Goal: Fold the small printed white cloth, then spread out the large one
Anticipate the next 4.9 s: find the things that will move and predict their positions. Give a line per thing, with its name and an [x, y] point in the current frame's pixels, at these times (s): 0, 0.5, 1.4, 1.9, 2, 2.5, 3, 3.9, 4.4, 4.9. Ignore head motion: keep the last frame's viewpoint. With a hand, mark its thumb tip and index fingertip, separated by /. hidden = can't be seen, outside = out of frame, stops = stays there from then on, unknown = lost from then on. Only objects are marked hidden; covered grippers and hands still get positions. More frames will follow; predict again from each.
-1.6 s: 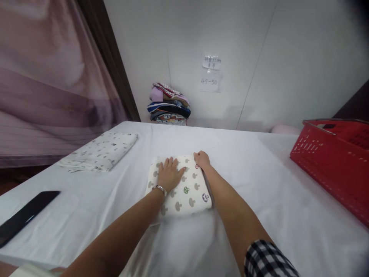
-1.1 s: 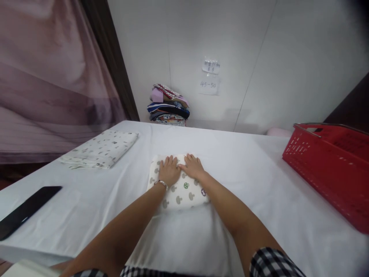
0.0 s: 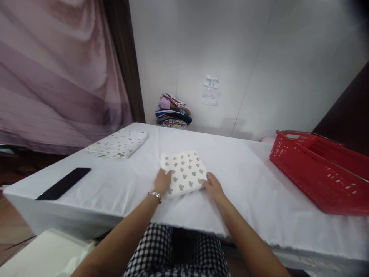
small white mushroom-print cloth: [183, 172] [191, 176] [189, 178] [188, 178] [189, 178] [189, 177] [189, 179] stops
right hand: [205, 180]/[207, 172] [189, 191]/[189, 182] [192, 192]/[189, 186] [182, 204]/[180, 188] [183, 206]/[180, 189] [186, 207]/[182, 192] [187, 210]/[183, 196] [193, 177]/[197, 170] [193, 168]/[198, 161] [192, 170]/[196, 164]

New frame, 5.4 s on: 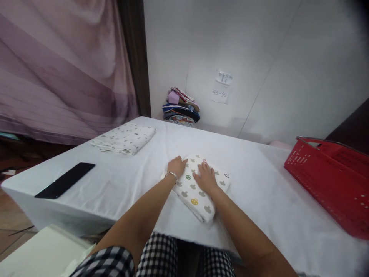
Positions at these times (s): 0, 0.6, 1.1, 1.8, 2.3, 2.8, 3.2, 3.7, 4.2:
left hand: [186, 160]/[181, 161] [185, 159]/[181, 162] [184, 158]/[180, 162] [177, 165]/[174, 168] [173, 166]/[171, 168] [177, 169]/[173, 168] [177, 169]/[175, 166] [177, 169]/[173, 170] [172, 165]/[170, 168]
right hand: [195, 173]/[199, 164] [187, 169]/[191, 161] [185, 169]/[188, 161] [193, 213]/[186, 200] [199, 217]/[189, 207] [201, 216]/[195, 202] stops

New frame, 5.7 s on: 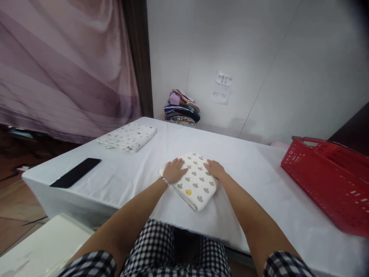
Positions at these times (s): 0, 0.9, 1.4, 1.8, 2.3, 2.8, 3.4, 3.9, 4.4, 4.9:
small white mushroom-print cloth: [193, 179] [194, 180] [198, 155] [197, 174] [198, 172] [197, 174] stops
left hand: [186, 168]/[184, 161] [183, 159]/[178, 156] [188, 163]/[198, 153] [188, 192]/[195, 185] [187, 188]/[189, 184] [185, 188]/[186, 188] [183, 193]/[185, 186] [186, 192]/[189, 188] [190, 193]/[192, 186] [173, 187]/[176, 182]

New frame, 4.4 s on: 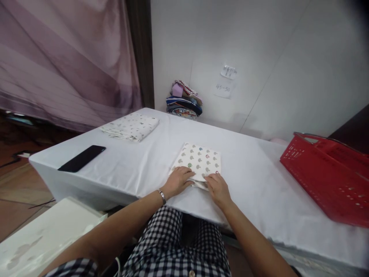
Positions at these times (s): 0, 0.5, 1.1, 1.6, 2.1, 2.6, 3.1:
left hand: [193, 181]/[195, 174] [177, 175]/[180, 170] [171, 174]/[176, 171] [183, 177]/[186, 172] [185, 181]/[188, 174] [183, 180]/[186, 178] [197, 180]/[197, 175]
right hand: [207, 181]/[203, 179] [204, 187]/[202, 180] [202, 185]/[201, 181] [200, 179]/[198, 180] [199, 185]/[196, 181] [206, 188]/[199, 184] [214, 181]/[207, 177]

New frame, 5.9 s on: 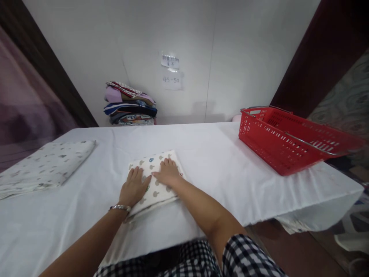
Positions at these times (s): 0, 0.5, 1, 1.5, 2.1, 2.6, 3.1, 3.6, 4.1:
right hand: [152, 171]/[163, 161] [153, 176]/[162, 164] [177, 175]/[182, 163] [175, 170]/[183, 160] [166, 194]/[163, 190] [163, 197]/[159, 193] [161, 198]/[158, 192] [159, 198]/[156, 194] [146, 205]/[139, 204]

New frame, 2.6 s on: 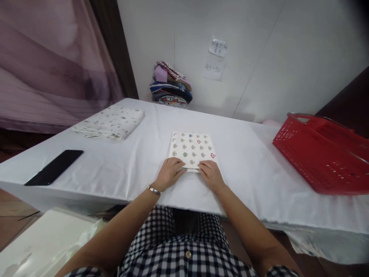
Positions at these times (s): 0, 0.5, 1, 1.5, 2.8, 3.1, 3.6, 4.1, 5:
small white mushroom-print cloth: [193, 150] [192, 150] [191, 151] [191, 154] [180, 153] [181, 153] [189, 160] [189, 161] [191, 158]
left hand: [184, 170]/[186, 166] [182, 171]/[183, 164] [174, 169]/[181, 166] [170, 171]/[174, 169] [162, 152]/[155, 147] [161, 151]/[155, 146] [174, 154]/[173, 148] [167, 183]/[169, 171] [176, 176]/[179, 173]
right hand: [199, 170]/[196, 166] [198, 171]/[195, 165] [196, 171]/[193, 166] [185, 172]/[180, 170] [201, 146]/[198, 144] [204, 142]/[205, 138] [215, 170]/[215, 163] [211, 174]/[212, 166] [202, 175]/[198, 171]

